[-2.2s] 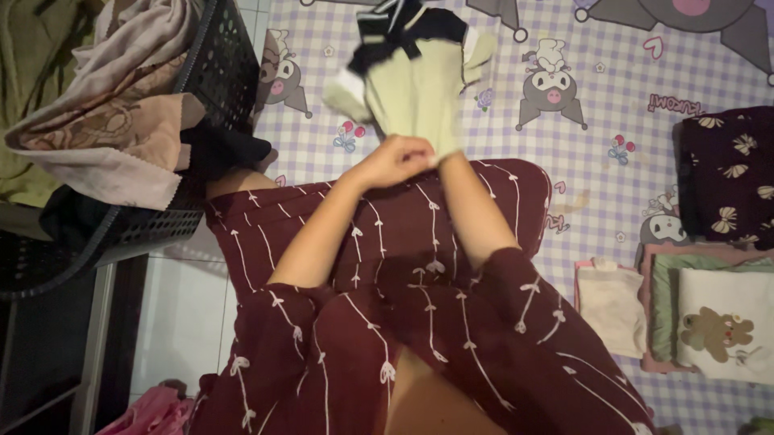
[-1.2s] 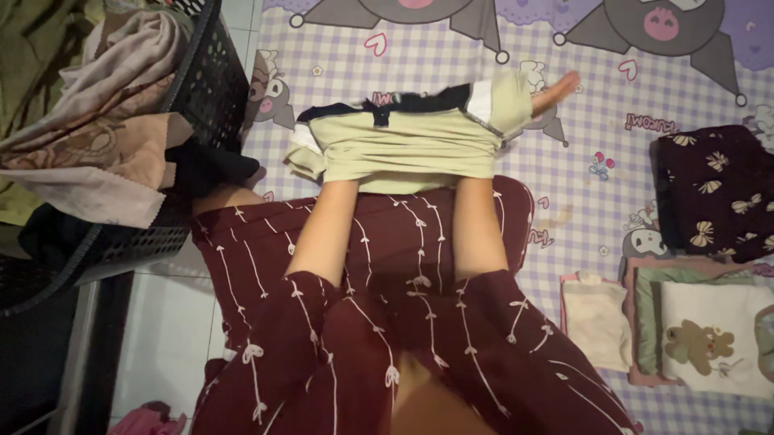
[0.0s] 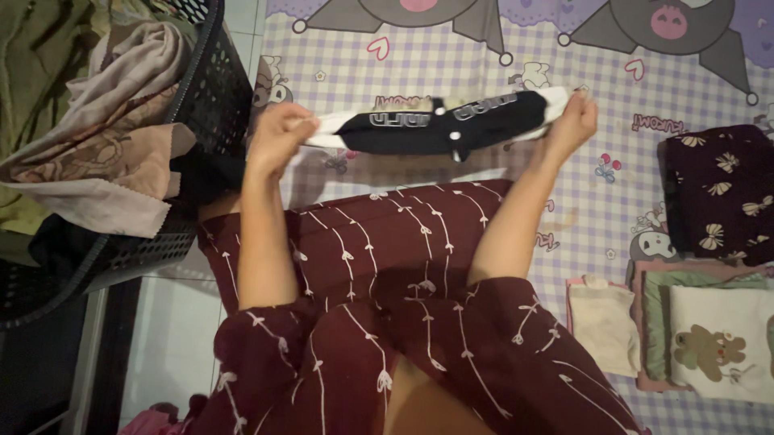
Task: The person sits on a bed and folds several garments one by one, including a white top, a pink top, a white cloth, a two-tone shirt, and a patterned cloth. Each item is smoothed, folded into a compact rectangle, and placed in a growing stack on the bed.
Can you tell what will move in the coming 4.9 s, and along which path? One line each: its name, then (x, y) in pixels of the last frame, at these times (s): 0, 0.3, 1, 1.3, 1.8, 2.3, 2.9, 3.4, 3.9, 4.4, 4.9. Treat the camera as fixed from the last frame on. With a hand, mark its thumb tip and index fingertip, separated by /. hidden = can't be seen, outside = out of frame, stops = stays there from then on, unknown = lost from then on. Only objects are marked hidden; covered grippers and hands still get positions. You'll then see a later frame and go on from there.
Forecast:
light green and navy polo shirt: (433, 128) (423, 123) (410, 122) (414, 117) (424, 80) (432, 73) (367, 90) (403, 127) (389, 129) (392, 130) (398, 134)
left hand: (319, 127)/(317, 118) (270, 85)/(254, 64) (379, 171)/(369, 171) (358, 150)/(363, 140) (324, 61)/(329, 33) (327, 56)/(327, 32) outside (483, 71)/(485, 58) (322, 122)/(321, 115) (323, 138)/(308, 127) (306, 133)/(304, 127)
right hand: (575, 90)/(572, 93) (578, 86)/(601, 66) (459, 163)/(451, 146) (461, 156)/(457, 141) (540, 72)/(538, 44) (562, 57)/(569, 37) (488, 89)/(486, 89) (513, 156)/(522, 159) (417, 120)/(417, 118) (332, 139)/(330, 123) (345, 129)/(346, 121)

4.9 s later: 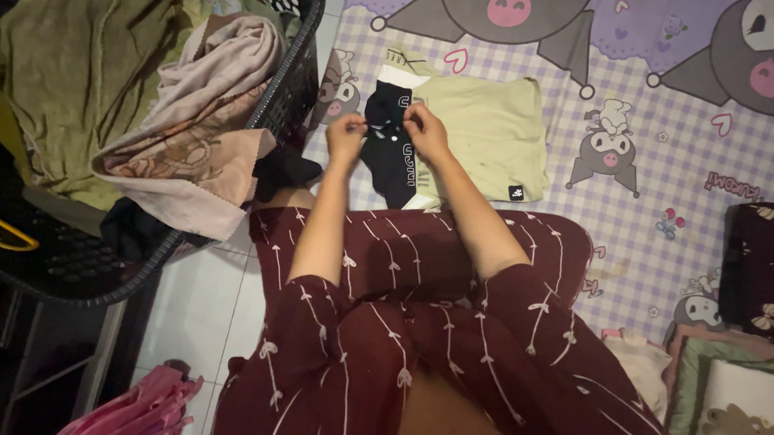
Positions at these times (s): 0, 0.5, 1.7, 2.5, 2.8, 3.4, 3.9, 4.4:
light green and navy polo shirt: (457, 138) (457, 138) (447, 130) (443, 135) (446, 132) (451, 143) (495, 78) (473, 131)
left hand: (364, 123)/(362, 117) (376, 140)/(365, 117) (335, 132)/(336, 127) (469, 114)/(463, 79) (447, 104)/(436, 71) (388, 99)/(372, 108) (406, 6)/outside (403, 141)/(395, 128)
right hand: (404, 125)/(407, 117) (394, 119)/(403, 121) (472, 103)/(485, 86) (542, 64)/(539, 65) (545, 64)/(541, 62) (526, 102)/(534, 89) (627, 52)/(656, 35) (553, 169)/(557, 145)

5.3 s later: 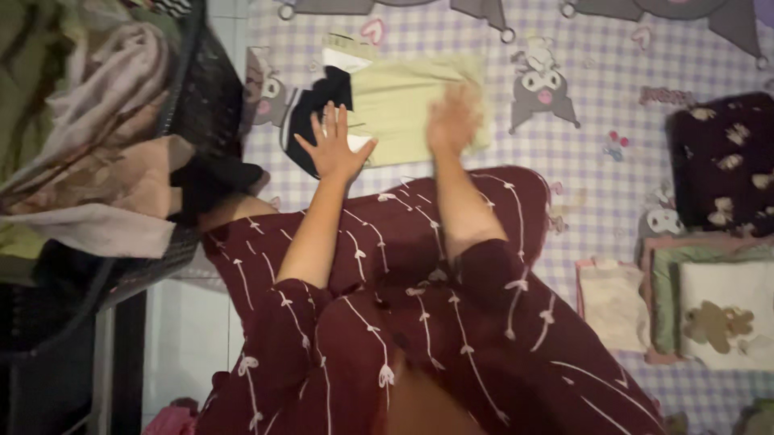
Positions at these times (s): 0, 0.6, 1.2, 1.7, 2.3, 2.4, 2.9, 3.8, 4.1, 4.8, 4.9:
left hand: (371, 144)/(341, 110) (321, 99)/(320, 85) (317, 78)/(314, 74) (342, 53)/(333, 53) (338, 59)/(352, 38) (345, 61)/(357, 45) (343, 61)/(336, 54) (360, 73)/(370, 63) (347, 63)/(346, 52) (333, 44)/(333, 34) (330, 48)/(330, 39)
right hand: (429, 107)/(446, 85) (359, 79)/(346, 60) (390, 54)/(392, 36) (456, 73)/(460, 68) (404, 62)/(399, 46) (385, 64)/(375, 44) (383, 59)/(386, 51) (378, 78)/(376, 70) (392, 78)/(385, 72) (457, 65)/(451, 63) (462, 67)/(457, 64)

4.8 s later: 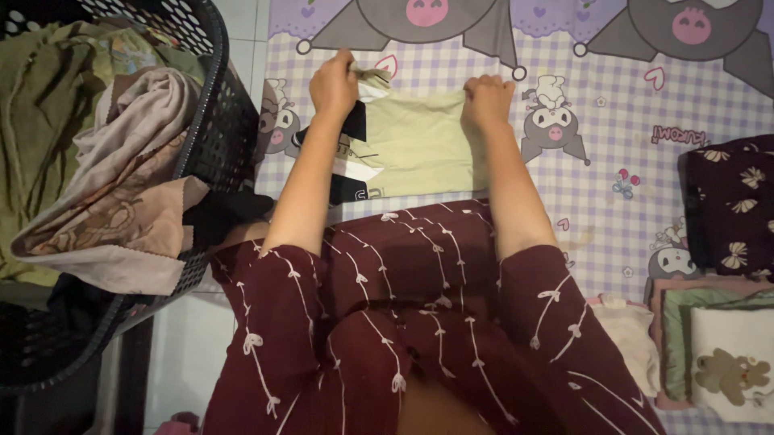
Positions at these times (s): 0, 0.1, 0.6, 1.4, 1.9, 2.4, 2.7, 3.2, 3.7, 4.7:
light green and navy polo shirt: (405, 143) (405, 144) (403, 157) (397, 158) (399, 158) (396, 154) (392, 152) (349, 154) (346, 155) (360, 148)
left hand: (350, 73)/(351, 64) (348, 77)/(348, 69) (355, 171)/(352, 166) (340, 136)/(324, 119) (332, 131)/(315, 123) (406, 157)/(403, 133) (411, 163)/(407, 135) (319, 136)/(330, 129) (332, 155)/(320, 129) (350, 149)/(371, 145)
right hand: (470, 96)/(464, 94) (474, 97)/(470, 95) (468, 141)/(471, 132) (465, 129)/(490, 120) (483, 129)/(488, 135) (468, 130)/(489, 141) (467, 128)/(481, 127) (340, 136)/(345, 120) (343, 163)/(346, 135) (377, 169)/(371, 147)

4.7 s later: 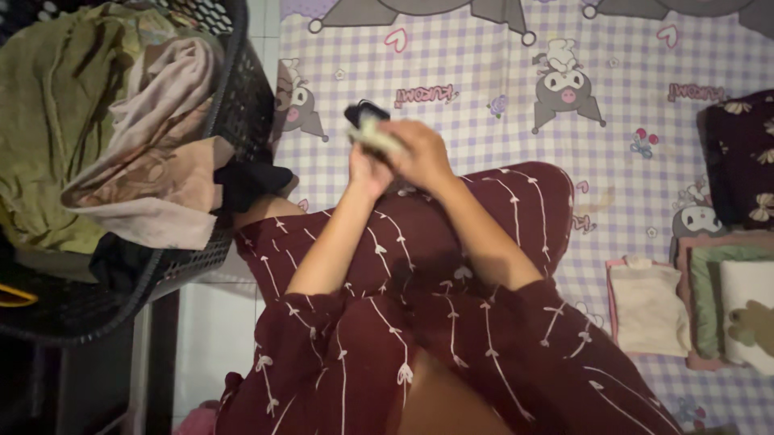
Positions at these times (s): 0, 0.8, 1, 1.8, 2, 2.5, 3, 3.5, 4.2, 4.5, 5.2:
light green and navy polo shirt: (376, 130) (639, 224) (651, 246) (656, 208) (664, 207) (684, 183) stops
pale pink and brown patterned cloth: (152, 147) (152, 147) (152, 147) (152, 147) (152, 147) (152, 147) (152, 147) (200, 183) (399, 142) (437, 127) (432, 120)
left hand: (363, 137)/(384, 131) (615, 175)/(660, 183) (622, 183)/(662, 198) (635, 179)/(627, 171) (639, 191)/(633, 164) (633, 168)/(637, 162) (335, 126)/(340, 115) (255, 175)/(265, 150) (373, 116)/(384, 116) (402, 114)/(390, 118) (414, 129)/(405, 134)
right hand: (392, 152)/(385, 130) (653, 275)/(684, 268) (665, 298)/(710, 302) (662, 247)/(701, 253) (671, 247)/(715, 255) (639, 177)/(660, 172) (338, 135)/(333, 127) (223, 143)/(194, 131) (428, 123)/(430, 114) (484, 88)/(492, 71) (474, 96)/(475, 96)

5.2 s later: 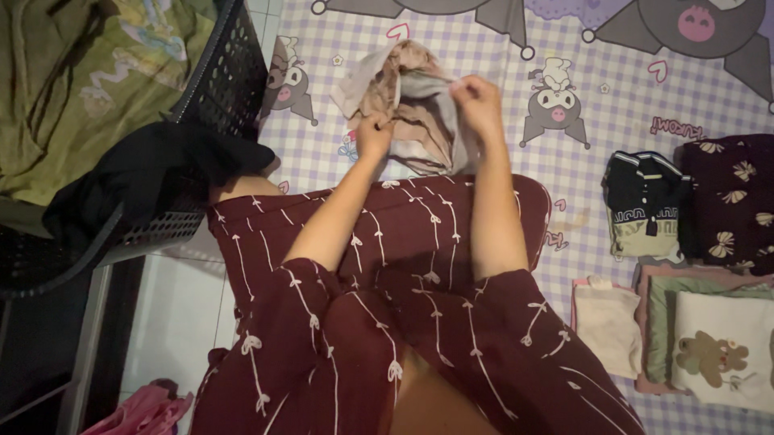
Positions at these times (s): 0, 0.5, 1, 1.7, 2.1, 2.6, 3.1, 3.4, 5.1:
pale pink and brown patterned cloth: (411, 106) (438, 106) (478, 98) (485, 99) (462, 110) (446, 118) (470, 14) (452, 63) (571, 42)
left hand: (395, 116)/(385, 119) (422, 112)/(418, 101) (386, 93)/(390, 83) (358, 88)/(349, 92) (357, 60)/(355, 62) (374, 72)/(382, 63) (369, 10)/outside (384, 36)/(386, 37) unknown
right hand: (457, 89)/(458, 89) (530, 67)/(523, 65) (606, 83)/(606, 70) (435, 103)/(436, 84) (437, 97)/(433, 97) (482, 103)/(478, 94) outside (490, 106)/(498, 81) (744, 58)/(756, 29)

